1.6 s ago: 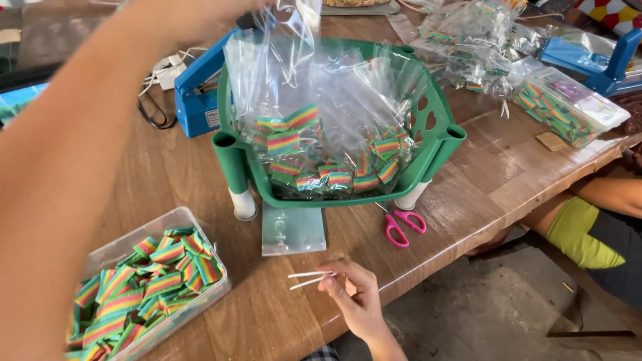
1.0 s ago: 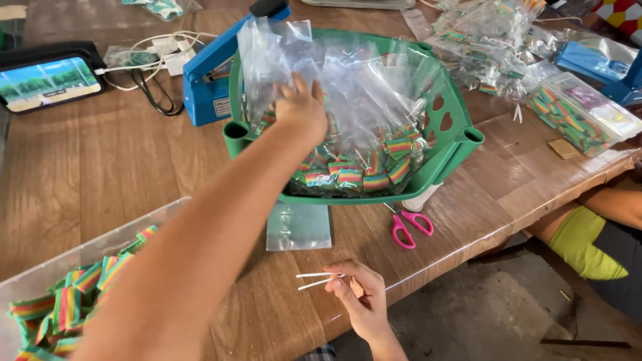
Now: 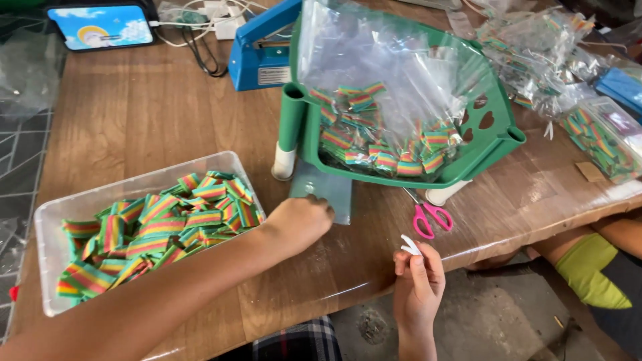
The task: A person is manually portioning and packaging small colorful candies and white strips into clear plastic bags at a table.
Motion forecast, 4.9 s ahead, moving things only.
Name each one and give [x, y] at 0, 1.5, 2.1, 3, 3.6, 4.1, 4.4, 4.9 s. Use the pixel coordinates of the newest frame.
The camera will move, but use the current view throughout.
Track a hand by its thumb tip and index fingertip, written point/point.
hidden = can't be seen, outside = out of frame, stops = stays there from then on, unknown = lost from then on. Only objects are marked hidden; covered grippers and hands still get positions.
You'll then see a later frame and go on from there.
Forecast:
white plastic tweezers: [410, 246] [343, 238] [355, 235] [201, 243] [117, 245] [132, 259] [137, 261] [148, 228]
clear plastic candy bag 2: hidden [341, 198] [300, 177] [21, 167] [37, 169] [43, 168] [41, 170] [51, 165]
left hand: [308, 223]/[318, 221] [333, 208]/[338, 208] [286, 198]/[285, 209] [39, 189]/[35, 194] [53, 197]/[46, 198] [55, 195]/[48, 196] [56, 197]/[48, 196] [57, 195]/[55, 195]
right hand: [417, 257]/[416, 245] [360, 233]/[355, 228] [384, 230]/[366, 218] [220, 233]/[205, 230] [117, 221]/[131, 234] [121, 234]/[140, 249] [127, 254]/[144, 256] [145, 221]/[150, 223]

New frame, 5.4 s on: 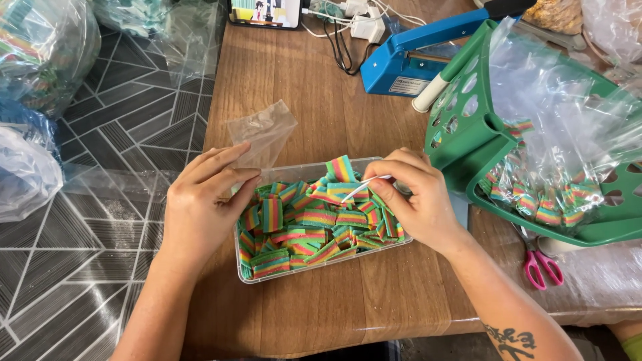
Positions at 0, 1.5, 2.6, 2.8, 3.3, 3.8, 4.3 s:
white plastic tweezers: [363, 187] [364, 207] [304, 226] [314, 208] [314, 145] [295, 221] [327, 188]
clear plastic candy bag 2: [259, 138] [267, 142] [269, 144] [276, 141] [293, 150] [280, 148] [281, 152]
rainbow striped candy piece 1: hidden hidden hidden [296, 215] [282, 160] [286, 160] hidden
left hand: [253, 175]/[254, 175] [264, 184]/[263, 187] [267, 186]/[266, 187] [267, 187]/[266, 187] [282, 182]/[279, 185] [277, 166]/[276, 169] [277, 170]/[278, 174]
right hand: [370, 179]/[364, 178] [372, 209]/[363, 202] [325, 210]/[319, 220] [329, 198]/[323, 200] [334, 145]/[320, 134] [313, 219]/[304, 219] [350, 186]/[337, 184]

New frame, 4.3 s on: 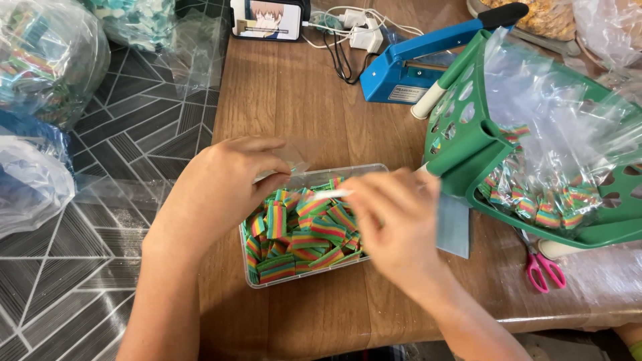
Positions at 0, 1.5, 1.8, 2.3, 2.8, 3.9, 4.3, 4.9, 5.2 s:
white plastic tweezers: [331, 195] [356, 218] [357, 214] [362, 195] [358, 201] [363, 246] [352, 242] [355, 221] [368, 214]
clear plastic candy bag 2: [286, 160] [297, 153] [300, 153] [300, 154] [300, 154] [312, 152] stops
rainbow striped candy piece 2: hidden hidden hidden hidden hidden [344, 227] [345, 226] [348, 216] [351, 213]
left hand: [281, 177]/[283, 181] [288, 174]/[288, 176] [290, 174]/[291, 178] [289, 174]/[290, 181] [290, 176]/[287, 182] [300, 174]/[298, 181] [298, 169]/[292, 188] [301, 169]/[286, 191] [303, 174]/[295, 190]
right hand: [352, 192]/[341, 190] [375, 222]/[371, 217] [373, 217]/[368, 211] [372, 199]/[369, 192] [376, 193]/[368, 195] [380, 252]/[373, 243] [370, 245]/[360, 241] [375, 224]/[367, 221] [387, 215]/[383, 213]

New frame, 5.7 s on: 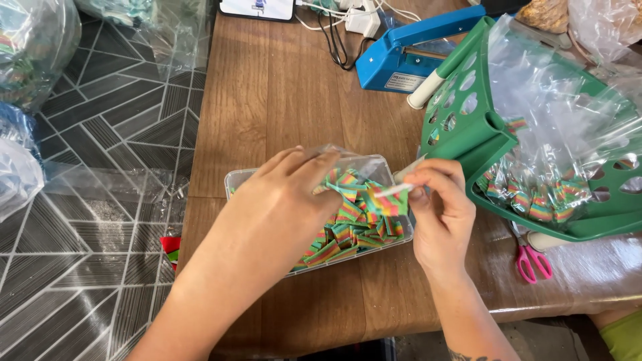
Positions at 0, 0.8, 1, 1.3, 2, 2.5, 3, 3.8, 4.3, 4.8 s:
white plastic tweezers: [394, 191] [378, 218] [359, 214] [360, 214] [367, 202] [402, 164] [365, 174] [418, 256] [430, 266] [436, 267]
clear plastic candy bag 2: [339, 170] [342, 162] [343, 159] [341, 161] [340, 161] [345, 157] [355, 169] [200, 78] [344, 86] [454, 92]
rainbow striped candy piece 3: hidden [351, 205] [351, 205] [352, 205] [353, 192] [357, 153] hidden hidden hidden hidden
left hand: [315, 210]/[318, 209] [317, 180]/[297, 208] [320, 181]/[299, 205] [320, 183]/[300, 206] [319, 181]/[302, 206] [327, 182]/[314, 198] [332, 179]/[323, 186] [179, 39]/[180, 31] unknown
right hand: [416, 186]/[407, 181] [397, 226]/[391, 218] [383, 220]/[374, 219] [380, 224]/[372, 220] [391, 206]/[380, 203] [421, 170]/[419, 161] [388, 178]/[382, 171] [436, 261]/[433, 252] [443, 268]/[438, 259] [448, 268]/[445, 259]

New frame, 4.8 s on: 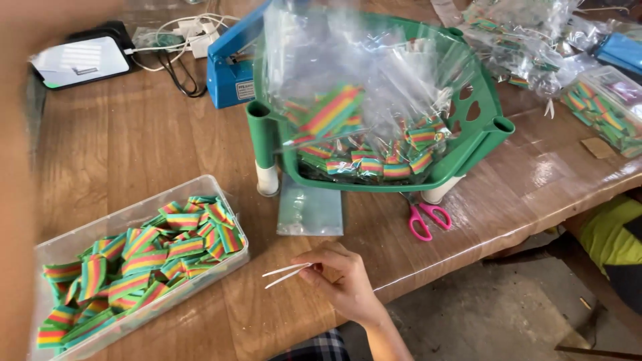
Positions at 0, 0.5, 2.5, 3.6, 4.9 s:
white plastic tweezers: [287, 274] [290, 280] [388, 225] [389, 225] [384, 240]
clear plastic candy bag 2: [220, 100] [321, 72] [328, 71] stops
right hand: [301, 270]/[295, 262] [302, 273]/[296, 266] [398, 239]/[392, 230] [398, 239]/[393, 229] [358, 247]/[369, 249]

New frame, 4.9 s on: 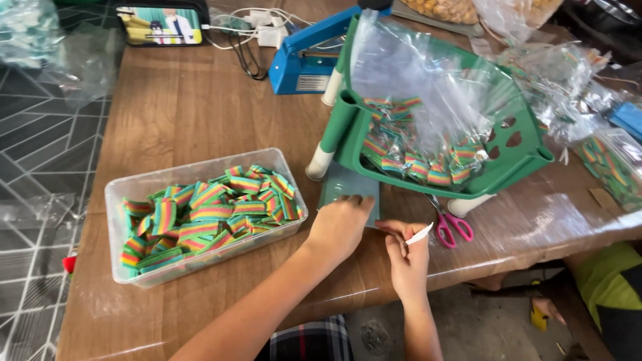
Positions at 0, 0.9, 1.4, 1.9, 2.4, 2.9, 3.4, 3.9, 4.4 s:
white plastic tweezers: [418, 235] [403, 228] [409, 232] [396, 228] [452, 320] [388, 299] [349, 248] [329, 246] [329, 244]
clear plastic candy bag 3: [351, 196] [350, 190] [350, 195] [375, 214] [372, 313] [308, 338] [234, 245] [61, 99] [148, 151]
left hand: [347, 221]/[361, 210] [354, 221]/[361, 214] [345, 225]/[354, 220] [377, 209]/[380, 203] [344, 327]/[353, 331] outside [150, 262]/[163, 261] [89, 141]/[85, 152] [147, 177]/[147, 176]
right hand: [391, 238]/[404, 241] [378, 233]/[390, 234] [382, 234]/[394, 235] [373, 235]/[385, 230] [407, 328]/[430, 319] [331, 322]/[366, 305] [312, 274]/[341, 262] [335, 250]/[336, 267] [337, 251]/[336, 236]

